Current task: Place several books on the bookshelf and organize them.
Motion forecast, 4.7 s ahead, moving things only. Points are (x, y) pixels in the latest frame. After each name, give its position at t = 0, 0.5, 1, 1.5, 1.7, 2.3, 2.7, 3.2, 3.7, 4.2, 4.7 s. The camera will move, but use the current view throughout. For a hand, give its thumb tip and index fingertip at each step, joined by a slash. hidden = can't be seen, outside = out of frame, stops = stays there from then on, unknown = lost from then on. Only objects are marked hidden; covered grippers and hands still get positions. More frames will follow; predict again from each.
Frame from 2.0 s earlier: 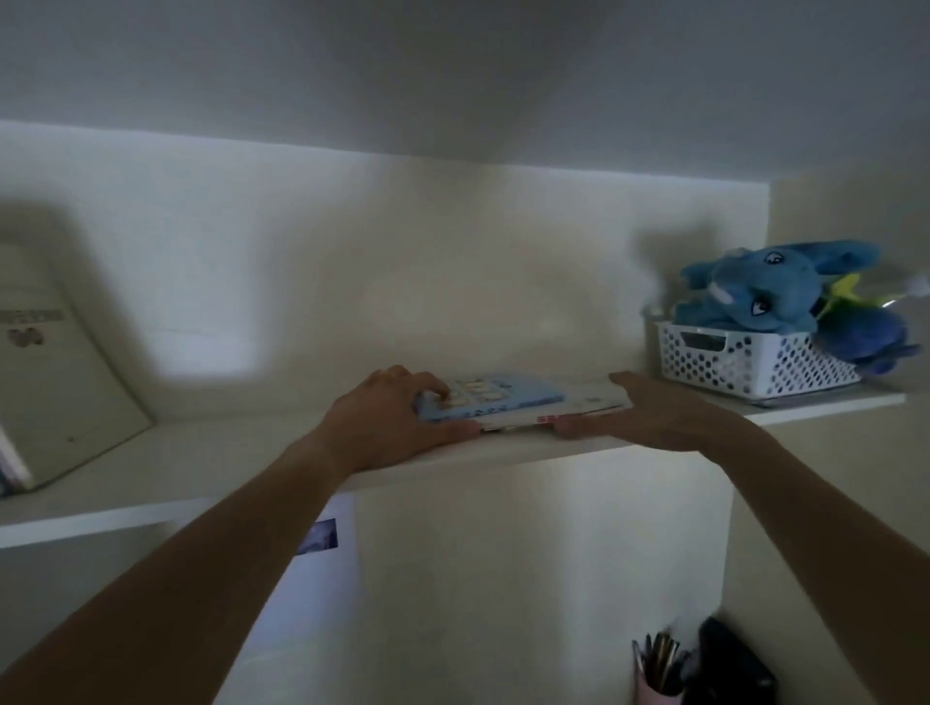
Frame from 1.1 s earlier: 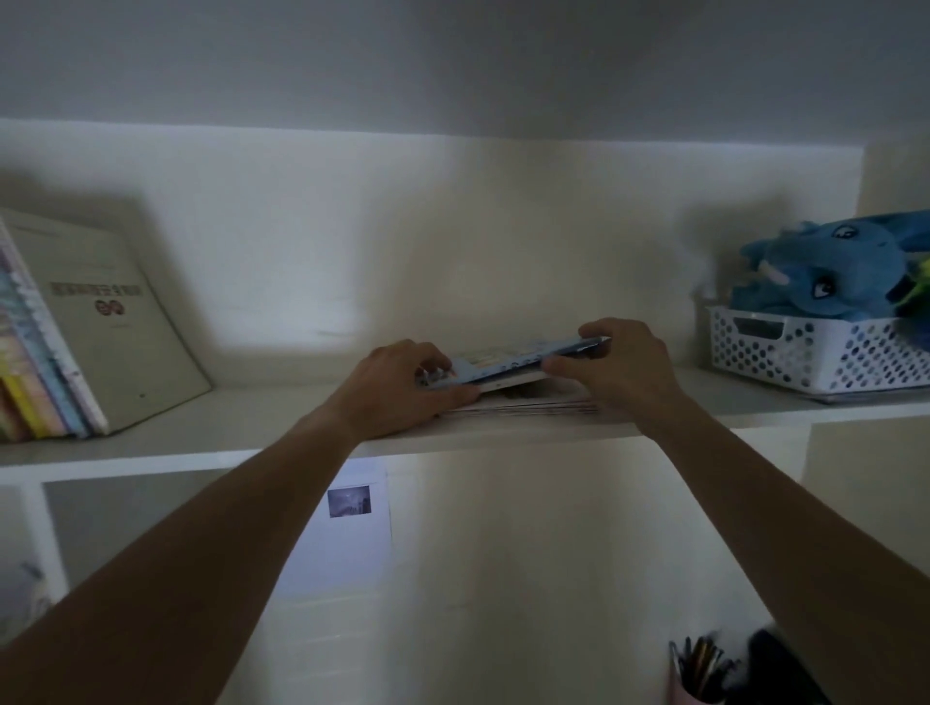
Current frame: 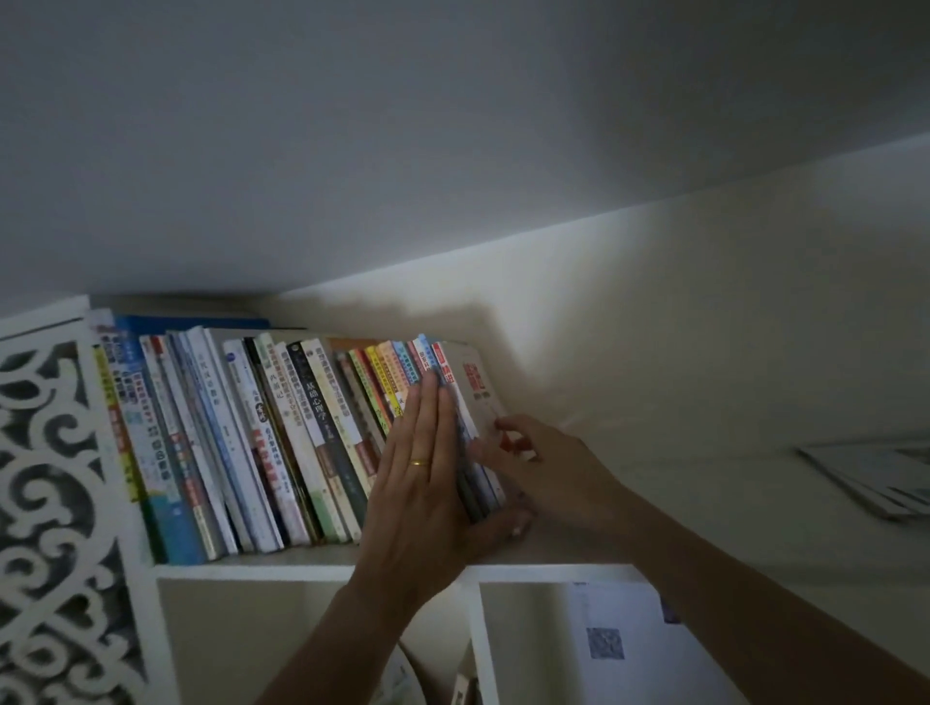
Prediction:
blue book and white deer-cover book: (468, 419) (490, 428) (496, 426) (496, 426) (496, 426) (496, 426) (496, 426) hidden hidden hidden hidden
picture booklets with red-robed woman cover: (879, 477) (879, 477) outside outside outside (821, 422) outside hidden hidden hidden hidden
left hand: (531, 508)/(438, 391) (554, 507)/(499, 403) outside outside (871, 444)/(842, 397) (724, 436)/(671, 422) (915, 578)/(851, 551) outside unknown
right hand: (472, 440)/(482, 424) (536, 483)/(555, 462) outside outside outside (786, 435)/(775, 405) outside unknown

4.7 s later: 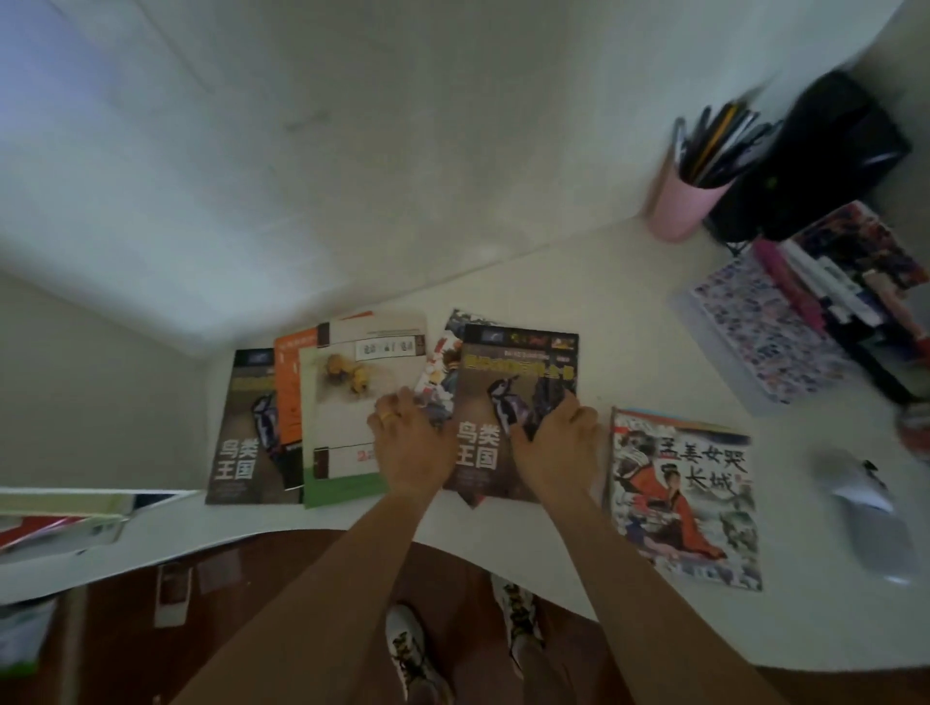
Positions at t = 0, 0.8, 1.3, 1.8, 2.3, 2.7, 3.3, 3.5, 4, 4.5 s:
brown woodpecker magazine: (513, 411) (529, 415) (629, 462) (520, 414) (501, 401) (500, 406) (399, 414) stops
picture booklets with grey wave cover: (440, 375) (462, 375) (500, 409) (453, 354) (560, 372) (555, 362) (539, 394) (538, 411) (539, 422) (596, 475)
left hand: (448, 419)/(405, 394) (435, 433)/(442, 421) (452, 441)/(452, 424) (479, 395)/(459, 379) (474, 404)/(450, 379) (469, 405)/(440, 392) (481, 402)/(452, 356) (496, 413)/(493, 402) (500, 422)/(469, 384) (561, 472)/(562, 453)
right hand: (516, 418)/(573, 397) (559, 413)/(577, 404) (662, 453)/(680, 437) (544, 406)/(561, 407) (536, 387)/(568, 377) (533, 391)/(525, 389) (551, 401)/(554, 390) (550, 401)/(552, 395) (552, 432)/(571, 425) (644, 479)/(660, 444)

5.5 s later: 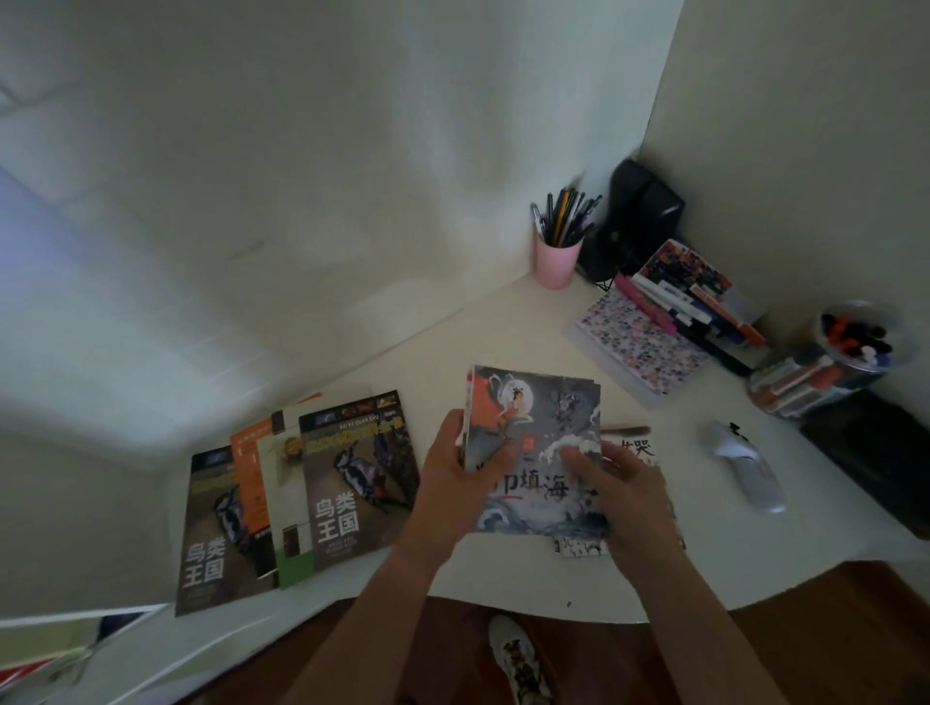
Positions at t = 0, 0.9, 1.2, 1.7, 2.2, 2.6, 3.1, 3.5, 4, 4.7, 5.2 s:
brown woodpecker magazine: (359, 478) (359, 478) (359, 478) (359, 478) (359, 478) (359, 478) (359, 478) (362, 476) (372, 469) (423, 467) (398, 443)
picture booklets with grey wave cover: (533, 451) (539, 471) (574, 459) (583, 457) (643, 456) (617, 478) (603, 483) (571, 461) stops
cream book and green-edged book: (286, 491) (286, 491) (286, 491) (286, 491) (286, 491) (286, 491) (286, 491) (283, 484) (295, 450) (336, 475) (329, 427)
left hand: (510, 448)/(501, 418) (453, 434)/(445, 420) (475, 441)/(436, 415) (464, 417)/(437, 402) (454, 423)/(440, 408) (581, 472)/(570, 456) (560, 497)/(527, 470) (297, 520)/(248, 522) (315, 510)/(295, 496) (321, 495)/(313, 476) (347, 498)/(325, 456)
right hand: (562, 451)/(574, 454) (585, 461)/(583, 485) (635, 464)/(646, 484) (644, 461)/(625, 457) (696, 470)/(677, 458) (644, 476)/(650, 464) (623, 484)/(656, 457) (365, 471)/(405, 449) (370, 476)/(407, 445) (428, 447)/(430, 450) (413, 439)/(392, 409)

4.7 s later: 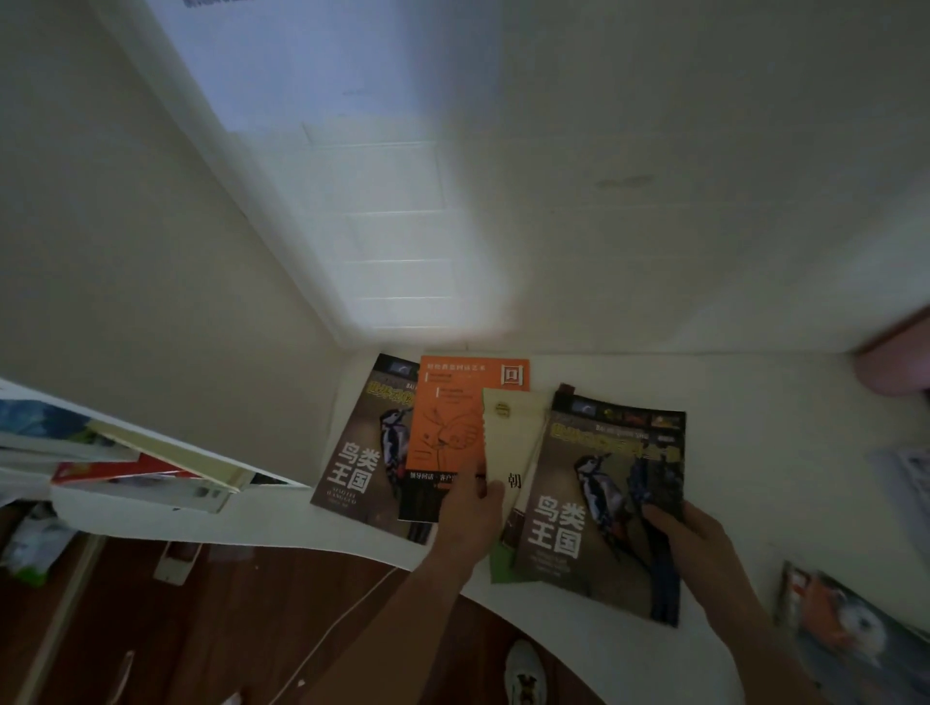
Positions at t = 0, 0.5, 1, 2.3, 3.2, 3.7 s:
brown woodpecker magazine: (604, 509) (630, 490) (626, 522) (492, 455) (557, 488) (564, 499)
cream book and green-edged book: (517, 465) (567, 428) (630, 486) hidden (553, 468) (563, 482)
orange book: (453, 433) (453, 433) (453, 433) (415, 409) (549, 450) (560, 469)
brown woodpecker magazine: (369, 443) (369, 443) (369, 443) (496, 368) (557, 477) (564, 489)
left hand: (500, 481)/(495, 452) (557, 525)/(548, 458) (558, 546)/(580, 500) (452, 467)/(431, 445) (497, 508)/(481, 464) (530, 516)/(489, 474)
right hand: (642, 503)/(636, 503) (666, 505)/(667, 459) (641, 532)/(646, 496) (539, 425)/(528, 443) (575, 499)/(584, 449) (583, 512)/(590, 460)

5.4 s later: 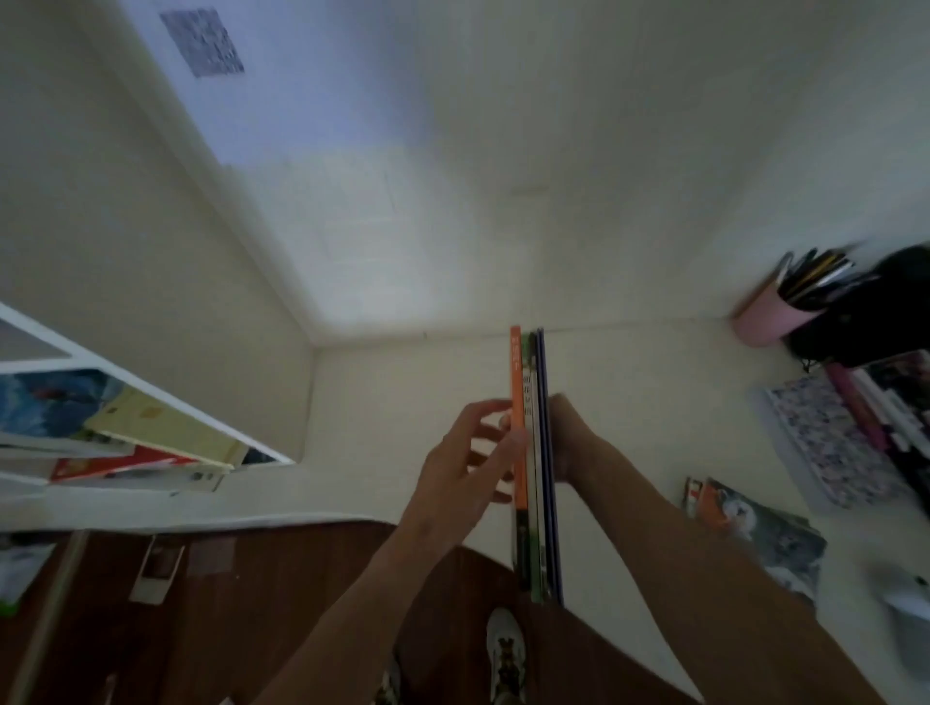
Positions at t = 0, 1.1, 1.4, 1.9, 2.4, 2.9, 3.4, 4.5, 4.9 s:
brown woodpecker magazine: (551, 465) (511, 345) hidden hidden hidden hidden hidden hidden hidden
cream book and green-edged book: (533, 465) (476, 321) hidden hidden hidden hidden hidden hidden hidden
orange book: (519, 458) (456, 268) hidden hidden hidden hidden hidden hidden hidden
brown woodpecker magazine: (543, 465) (498, 333) hidden hidden hidden hidden hidden hidden hidden
left hand: (519, 427)/(516, 404) (517, 365)/(450, 223) unknown
right hand: (530, 419)/(502, 428) (523, 287)/(519, 285) unknown

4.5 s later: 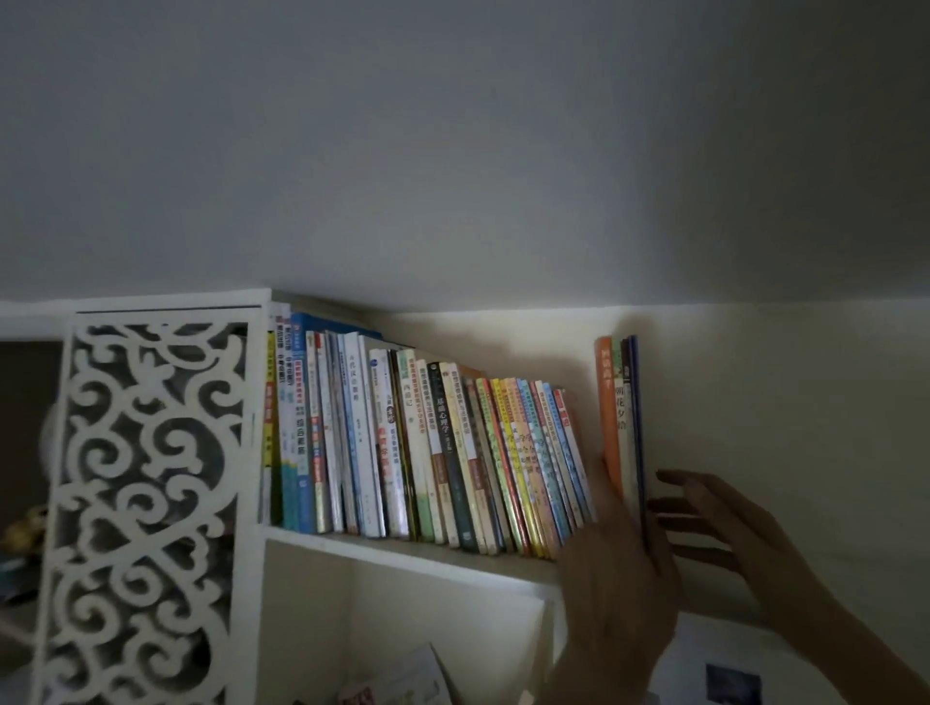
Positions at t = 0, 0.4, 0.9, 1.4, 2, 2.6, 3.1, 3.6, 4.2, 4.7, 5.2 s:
blue book and white deer-cover book: (575, 451) (575, 451) (575, 451) (575, 451) (667, 478) (678, 476) (678, 476) (678, 476) (678, 458) (580, 436) (578, 457)
brown woodpecker magazine: (638, 443) (418, 417) (298, 440) (305, 447) (371, 441) (451, 427) (444, 433) (416, 377) (418, 419) stops
cream book and green-edged book: (625, 436) (399, 403) (262, 427) (266, 434) (335, 423) (445, 414) (437, 420) (407, 374) (411, 418) stops
orange book: (609, 429) (391, 397) (257, 414) (262, 424) (329, 411) (439, 401) (432, 421) (404, 379) (406, 422) stops
brown woodpecker magazine: (634, 443) (407, 414) (268, 433) (273, 441) (341, 432) (447, 424) (440, 430) (413, 374) (415, 419) stops
row of books with colorful spines: (497, 462) (497, 462) (492, 454) (500, 466) (561, 465) (576, 468) (563, 469) (547, 464) (550, 468) (508, 465) (498, 460)
left hand: (658, 506)/(600, 443) (417, 469)/(363, 409) (276, 487)/(237, 430) (273, 503)/(248, 441) (356, 483)/(304, 417) (447, 446)/(412, 409) (447, 476)/(432, 468) (429, 466)/(414, 409) (479, 489)/(476, 417) (504, 486)/(502, 415) (488, 555)/(497, 495)
right hand: (681, 478)/(656, 476) (488, 426)/(522, 410) (383, 441)/(457, 371) (388, 436)/(407, 387) (472, 439)/(484, 424) (472, 440)/(488, 431) (432, 429)/(464, 408) (414, 427)/(435, 375) (600, 443)/(729, 426) (534, 447)/(589, 431) (514, 530)/(577, 486)

